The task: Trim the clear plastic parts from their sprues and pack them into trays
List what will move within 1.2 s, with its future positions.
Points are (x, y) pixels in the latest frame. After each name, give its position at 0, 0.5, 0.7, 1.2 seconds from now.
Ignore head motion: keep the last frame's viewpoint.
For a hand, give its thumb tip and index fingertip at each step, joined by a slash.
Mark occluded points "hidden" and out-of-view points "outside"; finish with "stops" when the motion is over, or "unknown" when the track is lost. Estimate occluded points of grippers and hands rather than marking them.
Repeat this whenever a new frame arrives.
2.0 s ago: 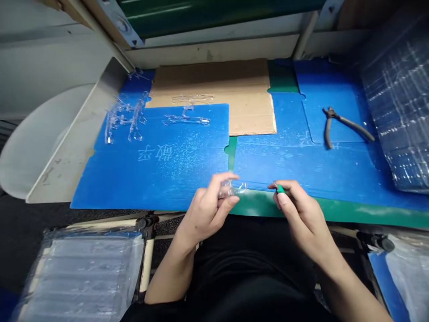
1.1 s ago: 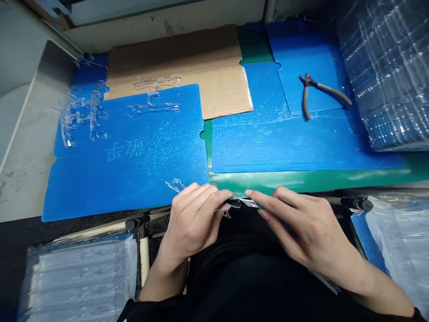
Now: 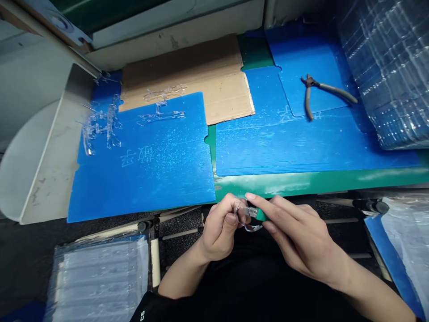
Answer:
clear plastic part: (245, 217) (248, 223) stops
left hand: (235, 218)/(243, 223) (236, 221)/(244, 227) (235, 222)/(243, 227) (236, 228)/(244, 231)
right hand: (268, 217)/(250, 194) (269, 227)/(249, 198) (265, 227)/(248, 198) (264, 218)/(251, 188)

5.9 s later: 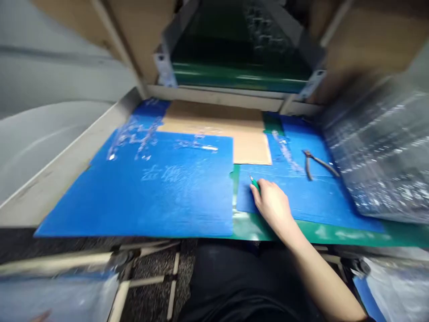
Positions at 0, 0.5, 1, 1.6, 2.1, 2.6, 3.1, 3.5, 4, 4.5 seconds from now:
green utility knife: (255, 184) (275, 185) (275, 185) (315, 166) (314, 174) stops
grey-handled cutting pliers: (313, 161) (327, 157) (346, 181) (320, 161) (289, 239) (279, 232) (278, 235) (288, 233) (323, 212) (353, 239)
clear plastic part: hidden (289, 159) (286, 137) (237, 196) (251, 198) (258, 207) (261, 209) (270, 209) (276, 189) (274, 185)
clear plastic part: hidden (289, 164) (291, 157) (256, 186) (277, 187) (295, 205) (298, 211) (301, 212) (308, 204) (308, 204)
clear plastic sprue: (284, 148) (293, 161) (294, 164) (248, 198) (264, 195) (274, 213) (275, 218) (279, 217) (288, 199) (288, 199)
right hand: (252, 185)/(254, 190) (308, 173)/(323, 162) (310, 182)/(310, 185) (308, 169)/(311, 169) (272, 261)/(271, 262) (268, 253)/(257, 247) (270, 259)/(265, 262) (276, 257)/(279, 266) (300, 225)/(294, 234) (340, 263)/(331, 271)

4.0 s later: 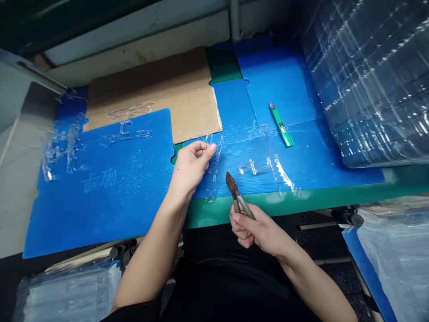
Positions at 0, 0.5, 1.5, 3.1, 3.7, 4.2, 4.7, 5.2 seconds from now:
green utility knife: (282, 125) (282, 125) (282, 125) (282, 125) (282, 125) (282, 125) (268, 128) (245, 172)
grey-handled cutting pliers: (238, 199) (279, 227) (236, 225) (278, 225) (298, 236) (290, 89) (278, 94) (284, 99)
clear plastic part: (280, 167) (280, 167) (220, 185) (234, 163) (230, 168) (230, 168) (233, 167) (146, 204)
clear plastic sprue: (253, 167) (253, 167) (248, 188) (277, 158) (181, 149) hidden hidden hidden
left hand: (220, 143)/(211, 155) (266, 153)/(269, 147) (223, 195)/(214, 204) (246, 163)/(229, 161) (171, 162)/(170, 166) (136, 169)/(135, 175) (241, 159)/(233, 169) (165, 178)/(167, 187)
right hand: (229, 212)/(236, 218) (272, 253)/(271, 256) (227, 241)/(234, 244) (272, 238)/(277, 250) (280, 256)/(279, 256) (284, 105)/(301, 93) (266, 110)/(281, 103) (225, 178)/(232, 180)

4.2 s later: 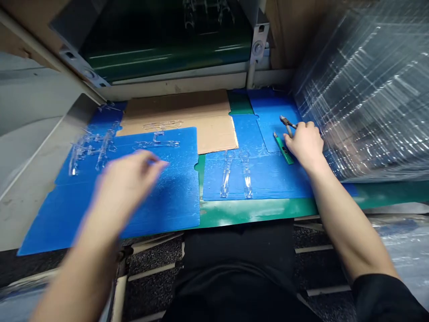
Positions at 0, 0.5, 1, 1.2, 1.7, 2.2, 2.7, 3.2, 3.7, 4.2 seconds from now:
green utility knife: (284, 149) (273, 150) (265, 175) (252, 202) (262, 216) (256, 218) (248, 229) (250, 225) (261, 205) (256, 232)
grey-handled cutting pliers: (289, 125) (281, 128) (285, 131) stops
clear plastic part: (247, 176) (251, 175) (219, 181) (213, 179) (208, 194) (223, 214) (228, 222) (232, 222) (240, 234) (249, 231)
left hand: (186, 166)/(181, 171) (254, 171)/(249, 177) (227, 168)/(216, 179) (220, 170)/(213, 179) (213, 193)/(221, 187) (228, 220)/(226, 216) (229, 222)/(229, 220) (232, 222)/(228, 220) (242, 238)/(238, 231) (238, 225)/(246, 237)
right hand: (285, 136)/(297, 129) (274, 137)/(283, 134) (257, 175)/(258, 179) (227, 211)/(231, 210) (258, 216)/(246, 204) (260, 225)/(247, 214) (254, 234)/(246, 221) (258, 229)/(250, 218) (266, 211)/(257, 199) (264, 234)/(254, 213)

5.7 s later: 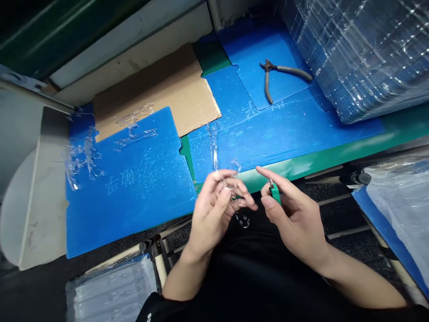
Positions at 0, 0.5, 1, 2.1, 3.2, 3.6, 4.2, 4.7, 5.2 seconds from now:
green utility knife: (275, 192) (266, 217) (257, 211) (277, 209) (385, 206) (311, 204) (256, 199) (246, 213) (252, 210)
clear plastic part: (238, 199) (211, 178) (201, 179) (208, 181) (314, 205) (224, 171) (207, 196) (211, 202) (215, 204)
left hand: (228, 186)/(235, 175) (204, 160)/(199, 146) (185, 168)/(182, 148) (198, 170)/(193, 144) (324, 184)/(307, 163) (221, 166)/(212, 152) (221, 204)/(223, 196) (221, 209)/(216, 202) (226, 211)/(220, 206)
right hand: (263, 194)/(258, 167) (244, 214)/(239, 212) (232, 210)/(234, 211) (252, 207)/(250, 207) (339, 192)/(348, 172) (278, 197)/(269, 193) (252, 208)/(242, 196) (251, 220)/(242, 211) (257, 216)/(249, 208)

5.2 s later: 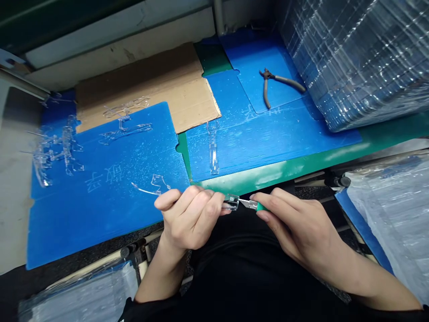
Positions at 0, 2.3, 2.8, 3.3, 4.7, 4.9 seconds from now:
green utility knife: (256, 206) outside outside (381, 183) (249, 182) (256, 168)
clear plastic part: (213, 148) (213, 148) (213, 148) (213, 127) (219, 204) (234, 211)
right hand: (261, 211)/(253, 204) outside unknown

